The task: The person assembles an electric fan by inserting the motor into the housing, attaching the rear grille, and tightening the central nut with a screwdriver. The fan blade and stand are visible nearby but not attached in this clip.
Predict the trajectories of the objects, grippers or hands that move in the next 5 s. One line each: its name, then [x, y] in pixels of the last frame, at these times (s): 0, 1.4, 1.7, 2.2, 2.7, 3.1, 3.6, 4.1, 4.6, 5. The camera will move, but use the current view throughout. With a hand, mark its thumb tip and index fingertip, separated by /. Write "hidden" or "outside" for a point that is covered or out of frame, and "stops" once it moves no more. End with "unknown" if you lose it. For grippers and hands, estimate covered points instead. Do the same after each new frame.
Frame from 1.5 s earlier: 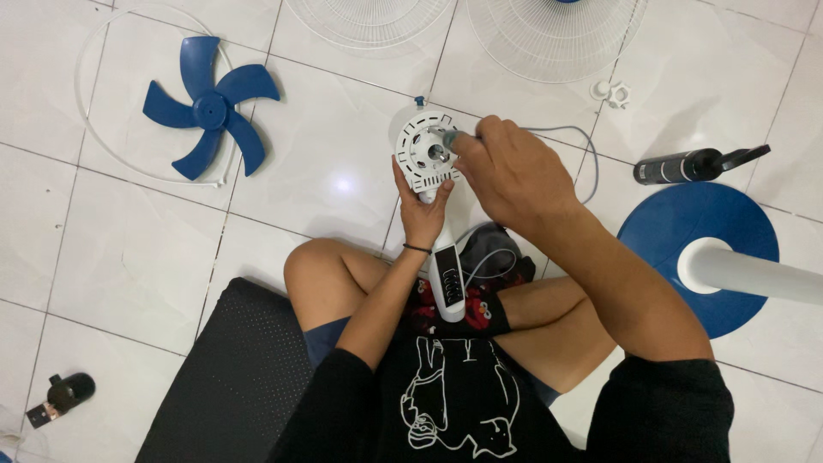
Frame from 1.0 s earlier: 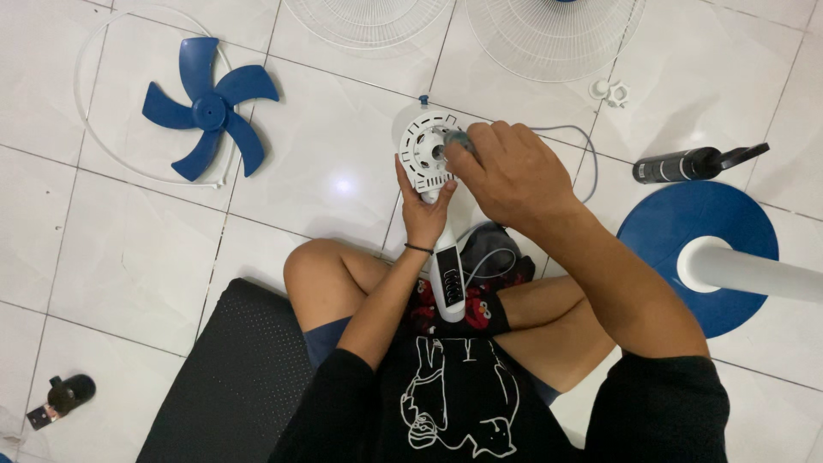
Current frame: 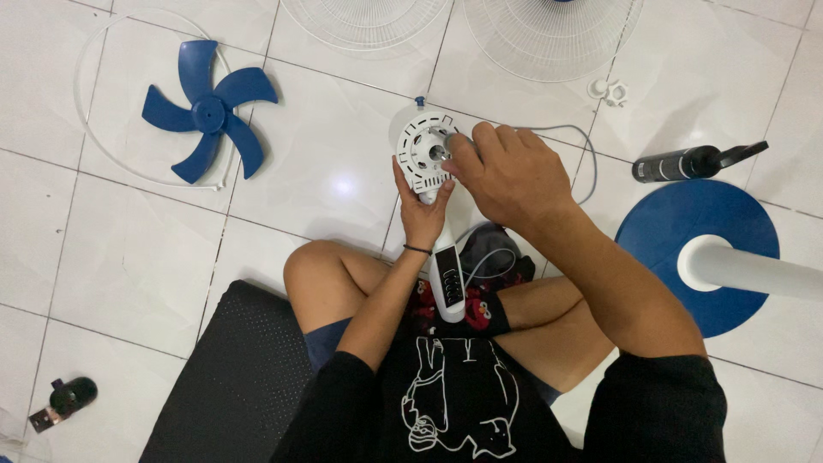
white fan motor unit with control panel: [427, 174] [424, 170] [421, 171] [421, 171] [421, 171] [420, 171] [424, 173] [420, 173] [422, 176] [408, 191]
green and gray screwdriver: [450, 143] [446, 139] [448, 142] [451, 144] [452, 143] [452, 145] [450, 145] [455, 144] [453, 151] [475, 161]
left hand: [450, 183]/[392, 158] [445, 180]/[387, 158] [442, 181]/[385, 161] [444, 182]/[385, 160] [445, 182]/[385, 160] [442, 182]/[384, 160] [434, 182]/[390, 160] [429, 180]/[384, 161] [430, 186]/[392, 169] [428, 198]/[395, 186]
right hand: [453, 165]/[457, 138] [469, 171]/[459, 135] [465, 177]/[475, 135] [462, 172]/[474, 112] [469, 177]/[484, 143] [453, 166]/[497, 155] [476, 179]/[462, 144] [463, 167]/[489, 145] [459, 173]/[491, 166] [482, 173]/[493, 152]

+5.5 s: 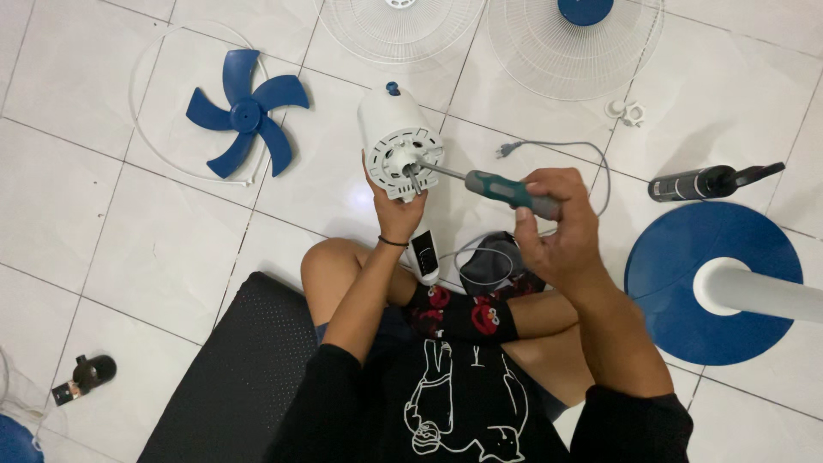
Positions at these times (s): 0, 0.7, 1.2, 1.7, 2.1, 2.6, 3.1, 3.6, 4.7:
white fan motor unit with control panel: [404, 174] [432, 188] [450, 189] [455, 188] [452, 190] [451, 190] [447, 194] [449, 190] [451, 188]
green and gray screwdriver: [489, 185] [480, 194] [494, 194] [501, 200] [500, 196] [500, 197] [597, 154] [487, 147] [500, 146]
left hand: [424, 185]/[367, 153] [448, 197]/[404, 171] [464, 203]/[430, 171] [456, 201]/[417, 168] [447, 201]/[433, 176] [447, 202]/[424, 175] [453, 199]/[428, 178] stops
right hand: [519, 207]/[535, 185] [494, 221]/[504, 207] [505, 225]/[516, 208] [514, 232]/[529, 215] [511, 227]/[524, 211] [510, 230]/[522, 216] [616, 138]/[627, 134] [465, 156]/[470, 135] [477, 151]/[487, 135]

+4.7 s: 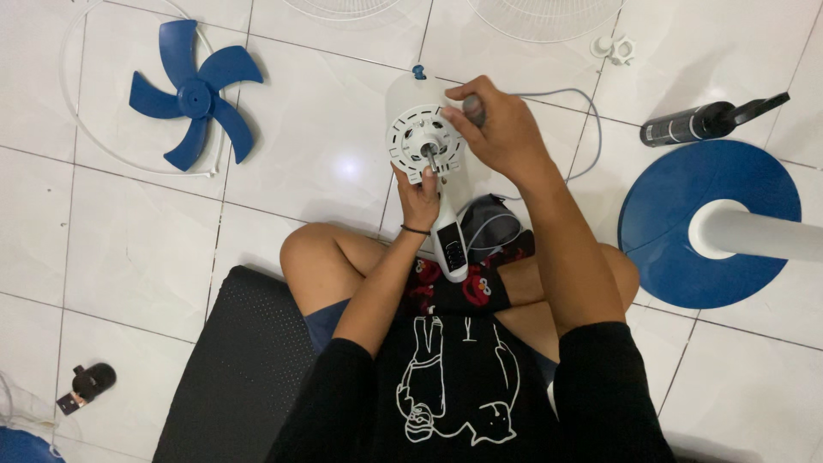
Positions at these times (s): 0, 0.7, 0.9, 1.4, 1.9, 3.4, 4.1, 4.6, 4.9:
green and gray screwdriver: [473, 108] [480, 129] [479, 129] [492, 129] [483, 166] [468, 161] [468, 162] [459, 162] [454, 161]
left hand: [430, 167]/[406, 147] [450, 172]/[407, 144] [445, 172]/[409, 147] [444, 172]/[412, 149] [441, 166]/[409, 143] stops
right hand: [448, 117]/[458, 97] [455, 133]/[461, 109] [453, 133]/[461, 111] [467, 125]/[483, 119] [477, 197]/[496, 159] [461, 198]/[492, 167] [461, 202]/[492, 170] [453, 196]/[479, 177] [448, 191]/[471, 176]

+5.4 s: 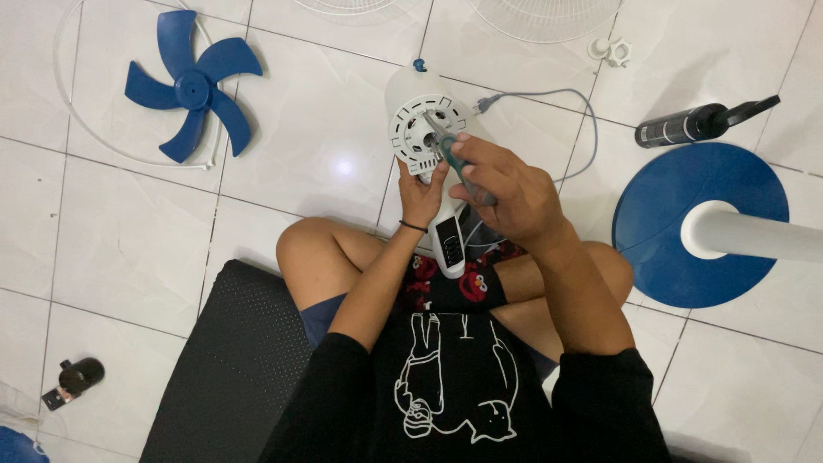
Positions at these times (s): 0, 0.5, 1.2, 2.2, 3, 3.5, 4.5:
white fan motor unit with control panel: [427, 152] [421, 164] [457, 175] [462, 164] [453, 159] [448, 165] [394, 155]
green and gray screwdriver: [454, 152] [609, 165] [513, 139] [527, 161] [513, 146] [512, 150] [548, 186]
left hand: [444, 163]/[416, 142] [440, 192]/[434, 183] [466, 210]/[466, 198] [446, 193]/[442, 160] [445, 178]/[445, 159] [443, 185]/[450, 182] [398, 160]/[416, 174]
right hand: [447, 187]/[473, 169] [581, 146]/[603, 138] [496, 185]/[479, 98] [484, 163]/[498, 130] [476, 146]/[482, 117] [471, 156]/[477, 121] [559, 145]/[567, 153]

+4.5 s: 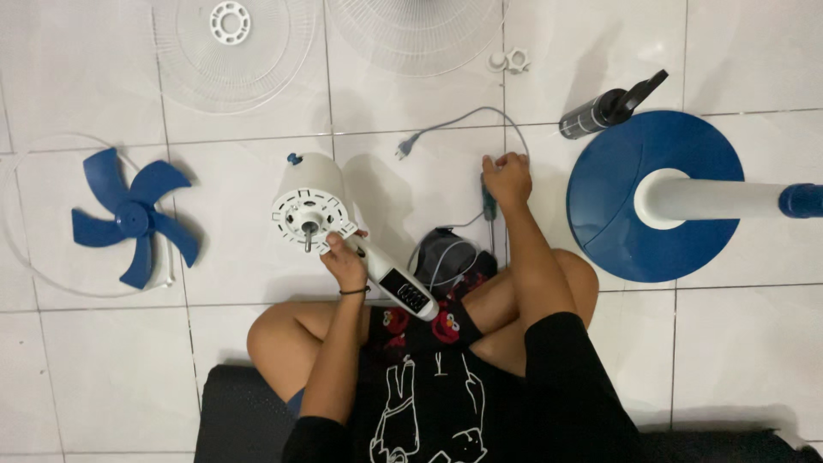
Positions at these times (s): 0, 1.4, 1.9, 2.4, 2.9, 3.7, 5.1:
white fan motor unit with control panel: [328, 229] [366, 215] [364, 216] stops
green and gray screwdriver: [489, 207] hidden [463, 220] stops
left hand: [330, 234]/[357, 237] [370, 220]/[357, 210] [370, 221]/[363, 213] [395, 222]/[359, 212] [392, 220]/[361, 212] [384, 221]/[353, 209] [376, 222]/[343, 209]
right hand: [489, 164]/[500, 169] [381, 201]/[374, 193] [377, 193]/[372, 187] [378, 195]/[373, 188] [377, 201]/[370, 193] [371, 198]/[371, 190] [368, 194]/[368, 185]

